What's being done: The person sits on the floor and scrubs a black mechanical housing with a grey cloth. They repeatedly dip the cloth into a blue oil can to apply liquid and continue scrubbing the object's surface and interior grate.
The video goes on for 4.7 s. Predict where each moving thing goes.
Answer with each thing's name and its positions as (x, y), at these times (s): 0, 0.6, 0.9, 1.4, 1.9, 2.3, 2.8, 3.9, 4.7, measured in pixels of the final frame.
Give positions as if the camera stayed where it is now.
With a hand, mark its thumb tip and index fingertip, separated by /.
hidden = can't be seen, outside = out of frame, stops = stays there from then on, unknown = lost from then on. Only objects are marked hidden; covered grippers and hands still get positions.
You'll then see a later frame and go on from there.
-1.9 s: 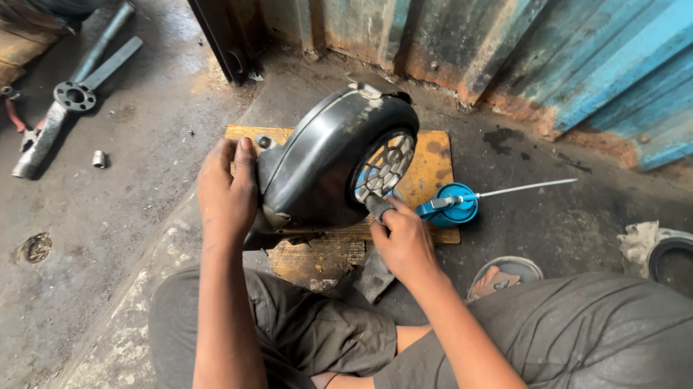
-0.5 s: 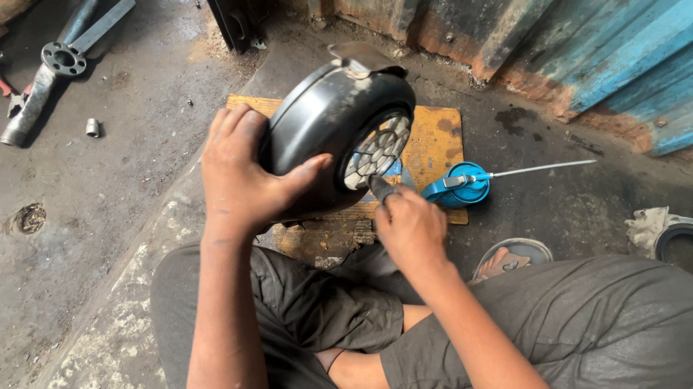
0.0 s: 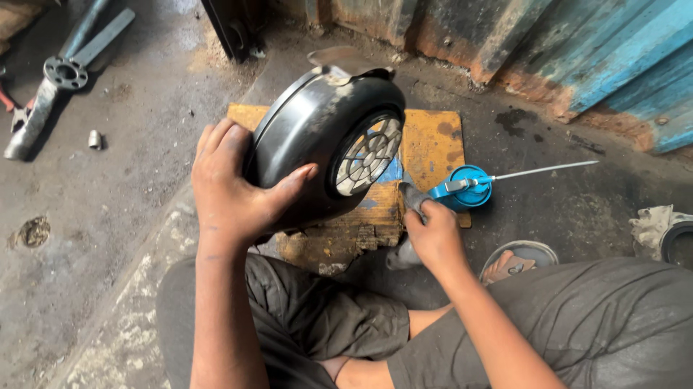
black fan housing with round grate: (327, 140) (367, 127) (360, 102) (342, 151) (325, 143) (322, 142) (325, 144) (326, 135) (336, 144)
grey cloth: (412, 205) (420, 205) (413, 204) (373, 200) (372, 240) (376, 233) (378, 253) (370, 241) (379, 215)
left hand: (310, 168)/(262, 134) (348, 179)/(283, 166) (328, 163)/(294, 152) (337, 152)/(269, 96) (327, 147)/(247, 122) (327, 145)/(250, 121) (330, 147)/(253, 123) (335, 130)/(260, 108) (351, 139)/(273, 109)
right hand: (410, 208)/(410, 202) (410, 207)/(414, 198) (411, 179)/(409, 180) (369, 209)/(375, 199) (368, 221)/(377, 219) (370, 224)/(372, 222) (371, 218)/(362, 208) (367, 208)/(365, 190) (372, 216)/(384, 226)

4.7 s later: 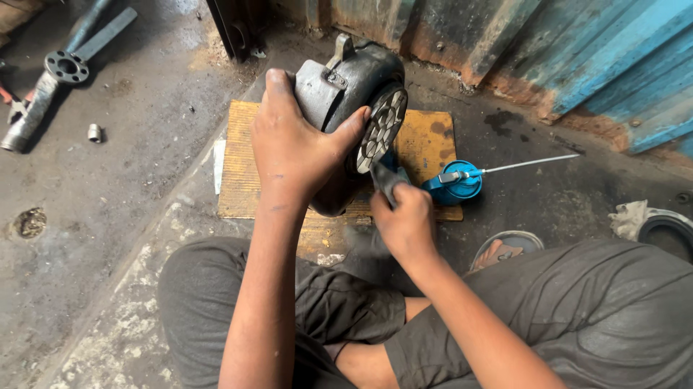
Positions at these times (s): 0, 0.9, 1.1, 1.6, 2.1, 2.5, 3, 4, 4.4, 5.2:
black fan housing with round grate: (349, 113) (348, 109) (347, 109) (344, 107) (351, 121) (352, 113) (351, 117) (393, 130) (373, 118) (326, 114)
grey cloth: (384, 189) (370, 230) (381, 184) (387, 184) (381, 216) (374, 206) (383, 196) (379, 242) (377, 202) (421, 205)
left hand: (363, 110)/(293, 81) (353, 112)/(287, 87) (352, 113)/(286, 89) (347, 114)/(284, 88) (356, 139)/(297, 95) (359, 127)/(294, 93) (349, 137)/(292, 94) (393, 154)/(338, 103) (378, 140)/(321, 95) (206, 111)/(257, 110)
right hand: (378, 190)/(388, 199) (371, 192)/(371, 198) (372, 192)/(377, 194) (377, 195)/(387, 196) (377, 211)/(376, 212) (366, 219)/(374, 219) (377, 202)/(372, 184) (377, 212)/(384, 219) (372, 219)/(383, 222) (425, 185)/(413, 171)

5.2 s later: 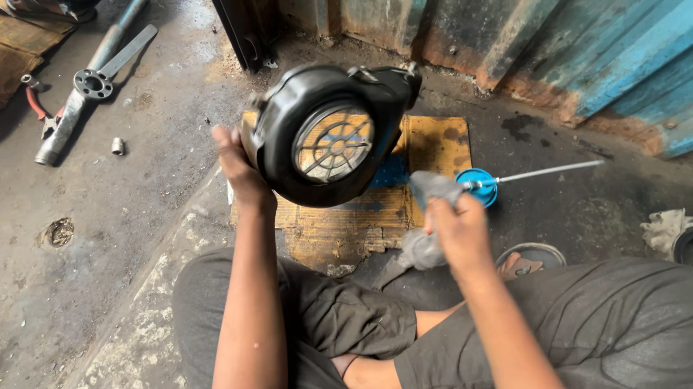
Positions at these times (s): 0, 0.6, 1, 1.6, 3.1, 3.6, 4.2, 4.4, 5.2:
black fan housing with round grate: (330, 132) (343, 183) (328, 155) (324, 137) (317, 139) (315, 132) (311, 138) (319, 140) (349, 189)
grey cloth: (428, 221) (344, 229) (331, 227) (390, 264) (343, 228) (333, 237) (354, 237) (363, 242) (671, 186)
left hand: (212, 134)/(262, 129) (223, 144)/(256, 160) (200, 149)/(248, 167) (217, 158)/(261, 168) (219, 168)/(250, 174) (221, 172)/(252, 173) (209, 163)/(239, 167) (214, 159)/(246, 169) (230, 140)/(238, 154)
right hand: (431, 201)/(419, 186) (342, 242)/(351, 243) (331, 239)/(339, 241) (337, 242)/(345, 246) (338, 207)/(339, 212) (327, 210)/(326, 223) (351, 227)/(358, 235) (367, 208)/(366, 221) outside

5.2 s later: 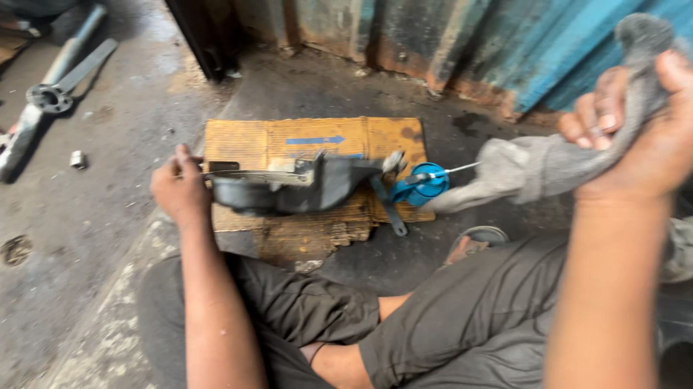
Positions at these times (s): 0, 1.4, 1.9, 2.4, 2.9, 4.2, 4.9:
black fan housing with round grate: (298, 186) (398, 211) stops
grey cloth: (563, 162) (564, 183) (523, 178) (521, 182) (521, 181) (524, 184) (564, 180)
blue oil can with long spout: (426, 184) (410, 175) (385, 165) (383, 166) (380, 164) (373, 163) (411, 149)
left hand: (186, 149)/(197, 162) (385, 132)/(387, 151) (351, 126)/(345, 163) (352, 128)/(348, 163) (348, 132)/(341, 166) (335, 126)/(334, 161) (385, 117)/(389, 135)
right hand: (667, 75)/(628, 134) (617, 135)/(602, 135) (579, 124)/(534, 128) (576, 120)/(529, 138) (580, 119)/(530, 136) (588, 119)/(532, 131) (650, 124)/(585, 138)

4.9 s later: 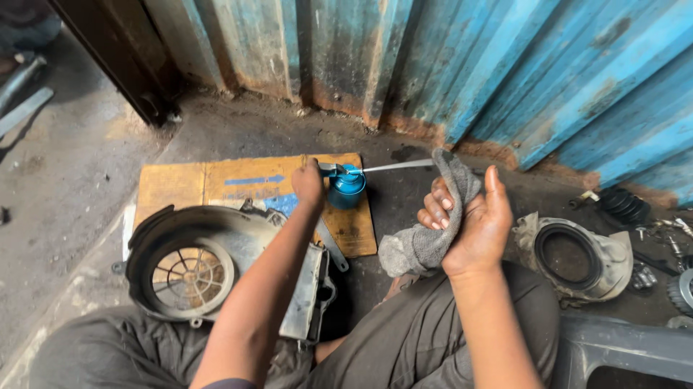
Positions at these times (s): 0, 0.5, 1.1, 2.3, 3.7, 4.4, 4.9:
black fan housing with round grate: (227, 268) (227, 268) (159, 304) (103, 216) (129, 201) (128, 214) (133, 220)
grey cloth: (439, 221) (440, 223) (431, 230) (243, 264) (250, 257) (230, 260) (225, 262)
left hand: (314, 158)/(321, 174) (159, 271)/(197, 242) (156, 281)/(140, 294) (126, 195)/(139, 212) (146, 181)/(153, 186) (138, 185)/(144, 187) (149, 197)/(153, 195)
right hand: (501, 166)/(450, 182) (489, 167)/(450, 190) (482, 177)/(447, 195) (249, 220)/(229, 239) (249, 269)/(255, 257) (228, 262)/(229, 258) (239, 271)/(235, 260)

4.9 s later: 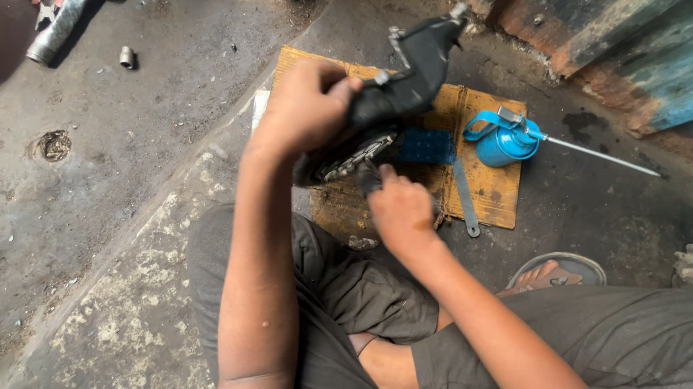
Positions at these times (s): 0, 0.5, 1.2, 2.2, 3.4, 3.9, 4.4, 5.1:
black fan housing with round grate: (381, 113) (371, 104) (352, 110) (363, 107) (441, 30) (442, 58) (462, 41) (416, 24)
grey cloth: (371, 182) (378, 220) (389, 187) (390, 185) (405, 211) (537, 146) (452, 245) (429, 185)
left hand: (355, 81)/(348, 79) (335, 57)/(337, 70) (304, 57)/(315, 79) (301, 58)/(313, 85) (328, 28)/(340, 78) (366, 23)/(369, 74) (333, 27)/(363, 61) (281, 13)/(314, 49)
right hand: (384, 197)/(383, 184) (375, 191)/(378, 185) (382, 200)/(386, 192) (375, 196)/(380, 198) (424, 148)/(429, 158) (467, 146)/(474, 156) (472, 147)/(473, 190) (423, 173)/(422, 189)

